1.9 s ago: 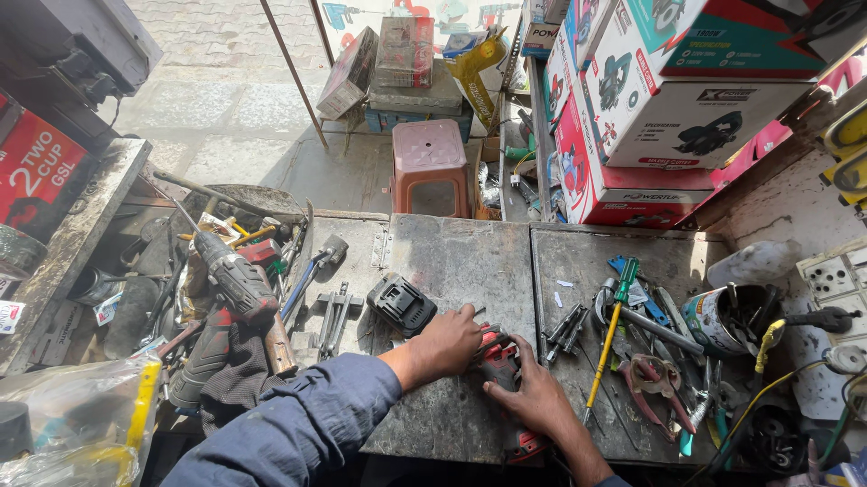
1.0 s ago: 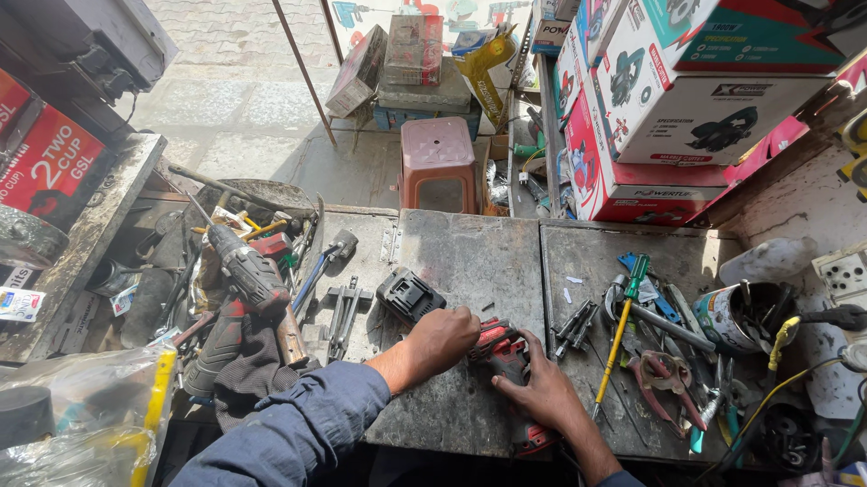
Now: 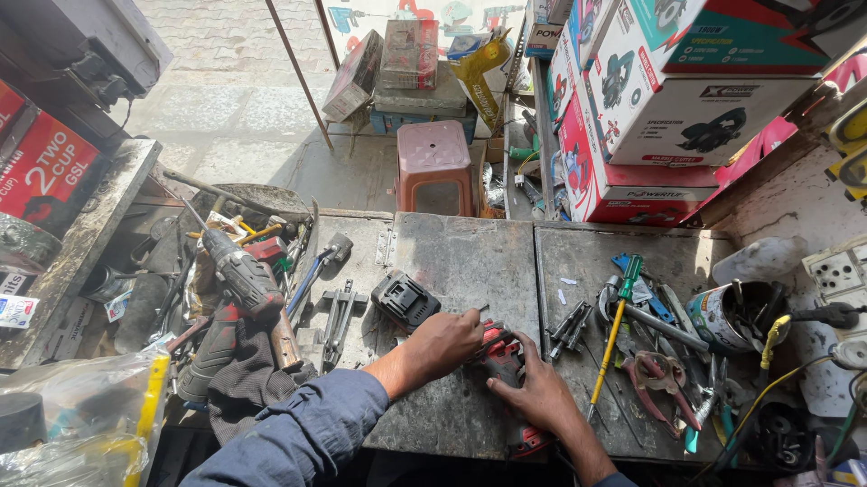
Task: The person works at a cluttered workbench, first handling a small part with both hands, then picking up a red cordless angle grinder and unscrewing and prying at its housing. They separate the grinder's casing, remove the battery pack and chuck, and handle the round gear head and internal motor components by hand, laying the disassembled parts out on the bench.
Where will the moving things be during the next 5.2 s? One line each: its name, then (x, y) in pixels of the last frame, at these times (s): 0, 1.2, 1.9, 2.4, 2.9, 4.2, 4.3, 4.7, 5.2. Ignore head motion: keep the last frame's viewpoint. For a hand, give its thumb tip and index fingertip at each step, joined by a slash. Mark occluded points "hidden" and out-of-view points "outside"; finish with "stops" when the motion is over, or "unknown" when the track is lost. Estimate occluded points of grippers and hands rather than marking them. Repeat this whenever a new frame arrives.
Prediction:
left hand: (464, 341)/(465, 336) (454, 337)/(451, 337) (460, 338)/(458, 336) (453, 341)/(460, 336) (448, 334)/(449, 327) (452, 336)/(463, 321) (443, 337)/(455, 322) (458, 336)/(463, 328) (450, 340)/(457, 329)
right hand: (491, 386)/(518, 328) (494, 385)/(519, 331) (492, 383)/(518, 326) (491, 386)/(517, 329) (490, 386)/(516, 329) (535, 367)/(529, 350) (544, 365)/(531, 353) (544, 367)/(532, 356) (541, 371)/(531, 359)

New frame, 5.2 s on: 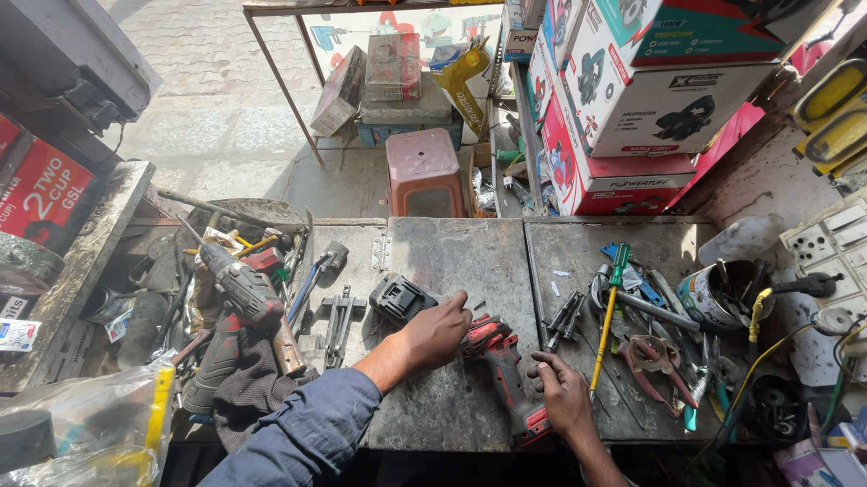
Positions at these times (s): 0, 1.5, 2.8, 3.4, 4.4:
left hand: (450, 336)/(455, 326) (454, 324)/(439, 326) (458, 326)/(454, 327) (470, 319)/(453, 321) (469, 320)/(453, 322)

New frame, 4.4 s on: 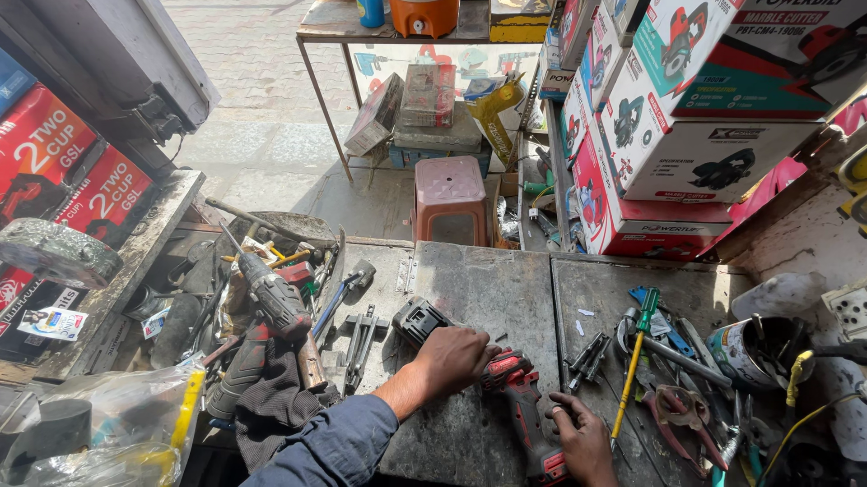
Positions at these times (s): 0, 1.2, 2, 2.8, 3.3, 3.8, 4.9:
left hand: (490, 353)/(474, 354) (485, 359)/(475, 353) (486, 357)/(475, 356) (488, 358)/(481, 348) (488, 350)/(474, 344) (496, 346)/(495, 339) (503, 364)/(487, 360)

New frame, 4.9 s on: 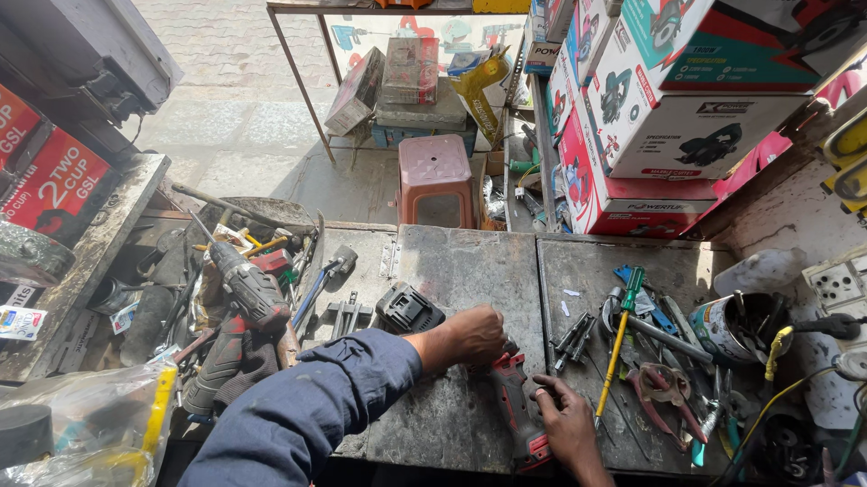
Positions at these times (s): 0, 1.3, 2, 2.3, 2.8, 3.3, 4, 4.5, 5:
left hand: (489, 346)/(473, 342) (508, 354)/(499, 335) (493, 342)/(481, 321) (511, 360)/(473, 338) (512, 360)/(482, 341) (513, 365)/(486, 345) (512, 366)/(485, 343) (515, 367)/(487, 346) (507, 364)/(485, 343)
right hand: (539, 387)/(534, 374) (540, 391)/(534, 377) (483, 326)/(484, 314) (484, 330)/(501, 329) (492, 332)/(506, 333) (516, 348)/(516, 342) (501, 334)/(506, 343) (498, 356)/(504, 342) (508, 353)/(499, 339)

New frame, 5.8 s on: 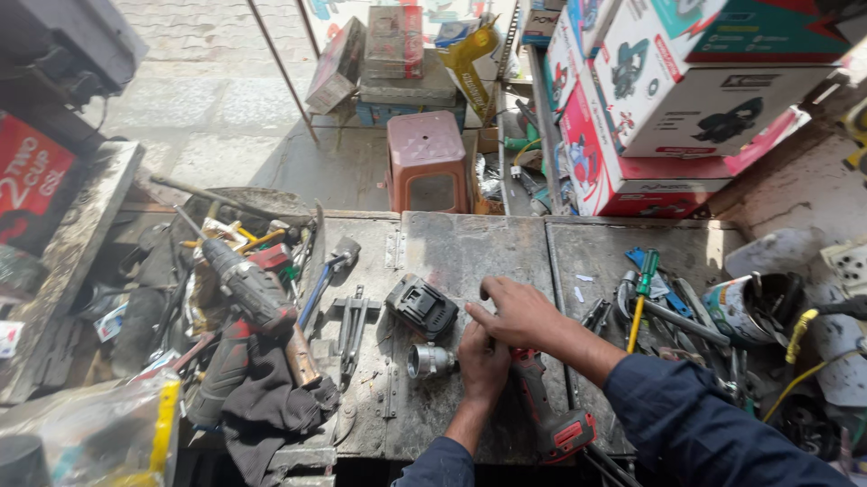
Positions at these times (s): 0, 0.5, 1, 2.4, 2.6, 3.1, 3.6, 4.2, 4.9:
red and black cordless power tool: (528, 376) (523, 369) (526, 374) (527, 375) (527, 375) (527, 370) (535, 381) (517, 354) (534, 390)
dark grey cloth rag: (271, 411) (274, 416) (273, 415) (595, 310) (592, 306) (544, 306) (558, 350) (561, 366) (570, 365)
left hand: (503, 327)/(499, 322) (504, 317)/(497, 313) (507, 317)/(501, 319) (505, 324)/(499, 328) (505, 325)/(499, 328) (505, 325)/(501, 326) (510, 321)/(503, 319) (520, 349)/(494, 330) (531, 353)/(500, 336)
right hand: (471, 309)/(486, 294) (313, 421)/(306, 403) (276, 414)/(279, 406) (594, 372)/(584, 331) (598, 349)/(598, 339) (560, 289)/(560, 297) (500, 308)/(517, 291) (512, 321)/(524, 328) (511, 346)/(522, 327)

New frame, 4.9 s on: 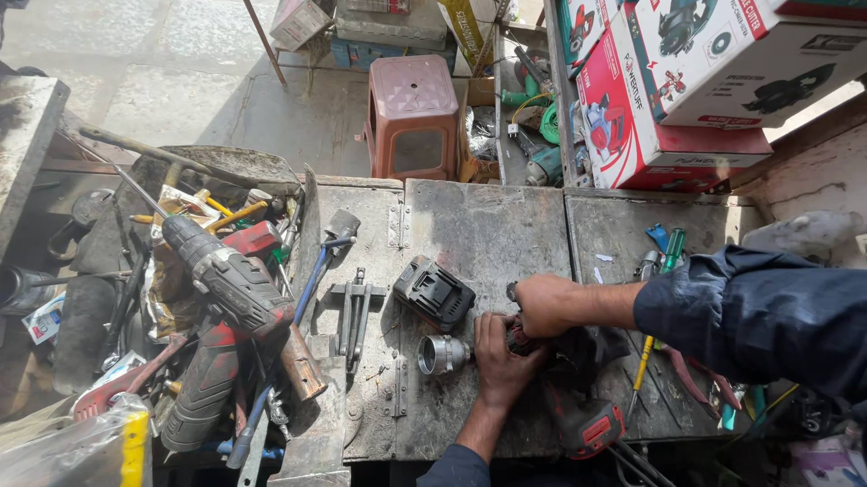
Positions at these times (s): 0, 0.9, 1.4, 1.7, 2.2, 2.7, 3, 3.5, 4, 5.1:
red and black cordless power tool: (553, 381) (553, 383) (544, 365) (549, 371) (536, 357) (524, 345) (526, 351) (528, 348) (529, 349) (532, 355)
dark grey cloth rag: (583, 349) (557, 350) (596, 286) (637, 271) stops
left hand: (548, 341)/(516, 323) (522, 322)/(512, 311) (518, 317)/(513, 316) (520, 317)/(513, 312) (531, 322)/(529, 313) (513, 319)/(504, 314) (514, 314)/(508, 309) (515, 302)/(507, 303) (505, 317)/(491, 313) (509, 309)/(504, 305)
right hand: (525, 332)/(536, 311) (512, 326)/(519, 308) (607, 253)/(628, 252) (538, 322)/(539, 295) (527, 310)/(524, 298) (518, 369)/(532, 331) (522, 371)/(536, 340) (524, 363)/(533, 335) (521, 362)/(532, 335) (532, 371)/(541, 345)

